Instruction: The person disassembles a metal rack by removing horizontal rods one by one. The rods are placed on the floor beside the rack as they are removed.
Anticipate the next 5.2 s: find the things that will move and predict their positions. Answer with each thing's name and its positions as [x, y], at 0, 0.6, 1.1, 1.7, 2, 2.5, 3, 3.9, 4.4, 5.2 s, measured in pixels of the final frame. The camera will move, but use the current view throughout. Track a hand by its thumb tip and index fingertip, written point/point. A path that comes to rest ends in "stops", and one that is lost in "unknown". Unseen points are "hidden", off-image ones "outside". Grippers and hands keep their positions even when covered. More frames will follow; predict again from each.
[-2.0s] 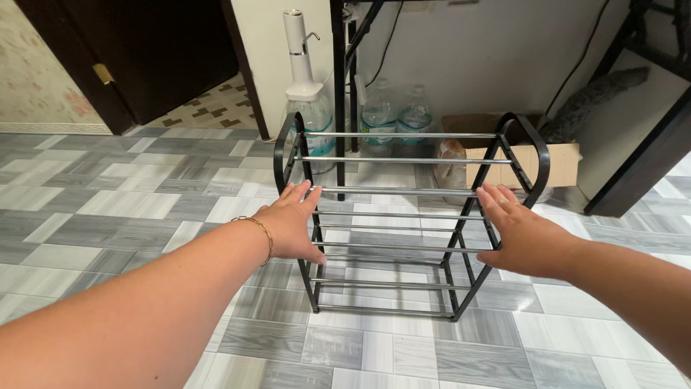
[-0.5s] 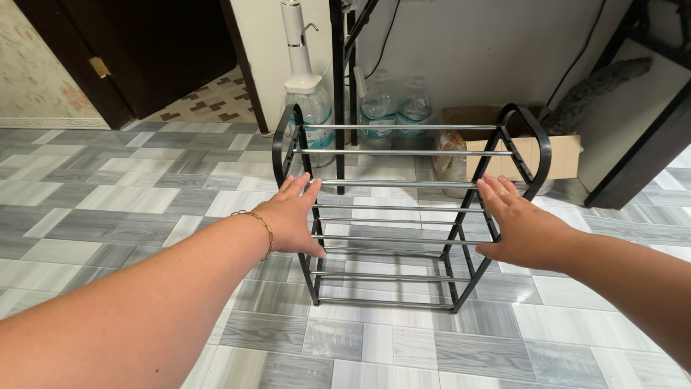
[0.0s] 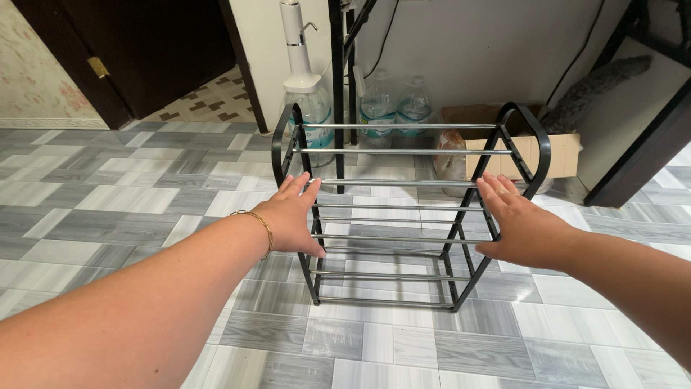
black metal shoe rack: [395, 214] [395, 214] [395, 214] [395, 214] [395, 214] [395, 214] [406, 211] [402, 208] [405, 202] [411, 201]
silver metal rod: [401, 126] [401, 126] [401, 126] [401, 126] [401, 126] [401, 126] [401, 126] [403, 121] [413, 110] [419, 96]
silver metal rod: [405, 151] [405, 151] [405, 151] [405, 151] [405, 151] [405, 151] [405, 151] [408, 135] [417, 111] [425, 97]
left hand: [318, 260]/[317, 180] [321, 258]/[313, 181] [351, 189]/[333, 165] [351, 154]/[349, 160] [371, 157]/[372, 153] [427, 180]/[425, 171] [399, 186]/[405, 177] [302, 175]/[293, 174] [297, 140]/[301, 145] [301, 132]/[306, 114]
right hand: [481, 249]/[481, 180] [478, 248]/[479, 178] [495, 179]/[498, 160] [580, 167]/[553, 174] [597, 163]/[585, 170] [559, 178]/[558, 173] [556, 173]/[556, 170] [539, 145]/[528, 154] [545, 133]/[543, 132] [555, 111]/[549, 114]

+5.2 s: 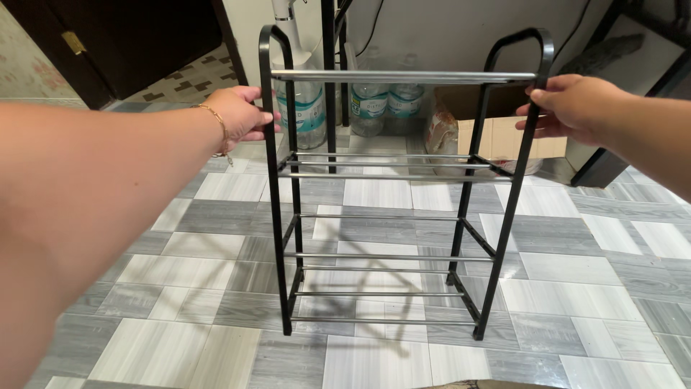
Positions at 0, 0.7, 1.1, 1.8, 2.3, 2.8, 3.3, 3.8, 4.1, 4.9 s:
black metal shoe rack: [389, 189] [384, 188] [388, 217] [386, 215] [385, 215] [387, 215] [383, 218] [384, 219] [385, 222] [388, 232]
silver metal rod: [394, 77] [384, 87] [387, 121] [387, 123] [385, 138] stops
silver metal rod: [399, 77] [389, 111] [392, 147] [391, 156] [388, 170] stops
left hand: [267, 117]/[273, 97] [259, 174]/[266, 157] [260, 212]/[267, 196] [259, 221]/[264, 205] [378, 227]/[372, 237] [478, 204]/[471, 189] [464, 212]/[458, 203] [462, 209]/[458, 206] [473, 215]/[466, 211] [270, 117]/[262, 136]
right hand: [535, 92]/[529, 95] [530, 163]/[531, 159] [531, 197]/[531, 187] [530, 213]/[531, 207] [543, 202]/[541, 189] [527, 195]/[530, 198] [529, 196]/[530, 191] [535, 202]/[534, 199] [538, 206]/[537, 205] [530, 142]/[548, 131]

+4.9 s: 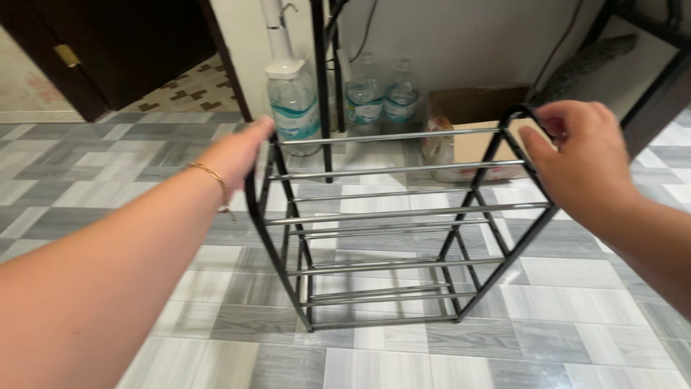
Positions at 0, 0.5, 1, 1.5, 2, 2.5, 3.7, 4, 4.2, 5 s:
black metal shoe rack: [391, 225] [394, 230] [398, 235] [397, 239] [411, 249] [411, 251] [404, 257] [408, 256] [403, 258] [410, 260]
silver metal rod: [389, 136] [389, 136] [389, 136] [389, 136] [404, 160] hidden [400, 166] [403, 167] [400, 167] [413, 172]
left hand: [271, 117]/[264, 137] [272, 146]/[277, 167] [278, 143]/[285, 168] [271, 150]/[281, 174] [297, 145]/[302, 165] [298, 146]/[302, 171] [286, 140]/[288, 163] [284, 141]/[285, 164] [281, 140]/[286, 163] [289, 137]/[293, 160]
right hand: [527, 131]/[544, 120] [320, 183]/[315, 170] [288, 186]/[280, 178] [296, 172]/[296, 165] [306, 175]/[298, 168] [311, 173]/[301, 168] [288, 170]/[295, 169] [289, 167]/[292, 165] [291, 160]/[288, 159] [320, 175]/[321, 160]

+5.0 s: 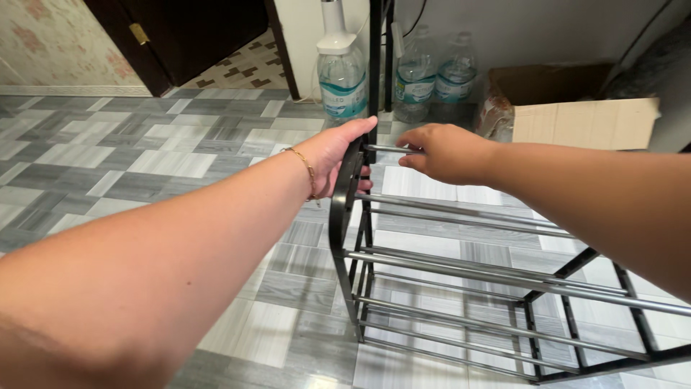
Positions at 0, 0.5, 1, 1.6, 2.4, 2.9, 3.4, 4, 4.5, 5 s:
black metal shoe rack: [491, 263] [512, 273] [507, 275] [512, 275] [519, 275] [509, 275] [504, 276] [504, 276] [504, 276] [493, 276]
silver metal rod: [518, 164] [543, 171] [532, 167] [534, 173] [530, 166] [528, 137] [527, 106] [469, 148] [483, 147] [492, 158]
left hand: [373, 119]/[371, 144] [406, 106]/[382, 127] [640, 160]/[633, 145] [653, 181]/[656, 184] outside/[673, 166] outside outside [351, 91]/[350, 86] [391, 123]/[364, 95] [349, 174]/[347, 164]
right hand: [403, 163]/[402, 146] [592, 124]/[591, 110] outside outside outside outside [677, 141]/[688, 107] [564, 207]/[578, 191] [579, 205]/[593, 206] [584, 214]/[598, 217]

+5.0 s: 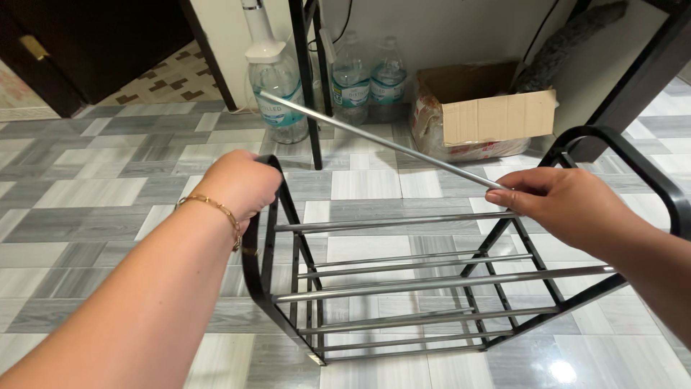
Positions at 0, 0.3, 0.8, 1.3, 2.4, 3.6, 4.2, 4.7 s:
black metal shoe rack: [426, 265] [417, 245] [382, 220] [336, 208] stops
silver metal rod: [410, 152] [432, 123] [522, 90] outside [614, 253] [574, 313] [566, 324] [568, 325]
silver metal rod: [426, 219] [411, 199] [385, 178] [408, 180] stops
left hand: [271, 181]/[269, 170] [260, 151]/[253, 136] [287, 79]/[266, 80] outside [601, 292]/[584, 273] [543, 307]/[541, 302] [534, 312]/[528, 305] [541, 312]/[526, 299]
right hand: [490, 198]/[503, 199] [501, 183]/[506, 189] [562, 150]/[527, 160] outside [618, 312]/[612, 311] [568, 367]/[573, 370] [563, 385]/outside outside

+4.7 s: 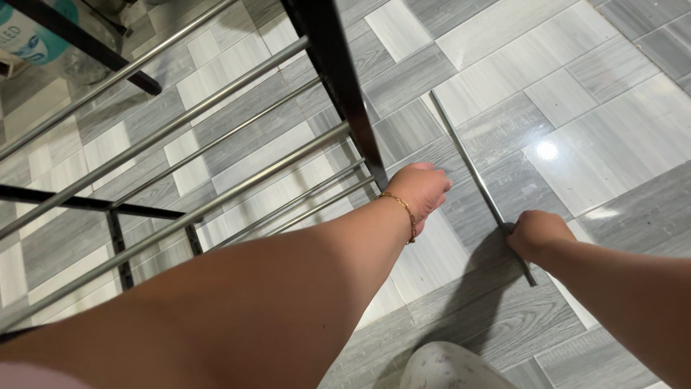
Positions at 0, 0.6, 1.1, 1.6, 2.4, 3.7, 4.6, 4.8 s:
black metal shoe rack: [184, 146] [184, 146] [184, 146] [184, 146] [184, 146] [296, 132] stops
silver metal rod: [483, 188] [443, 225] stops
silver metal rod: outside outside outside outside [26, 141] [14, 142] outside outside
left hand: [448, 181]/[434, 164] [441, 184]/[427, 166] [422, 221]/[406, 182] unknown
right hand: [512, 236]/[520, 238] [515, 239]/[542, 240] [511, 178]/[535, 191] outside outside outside/[40, 122] outside outside

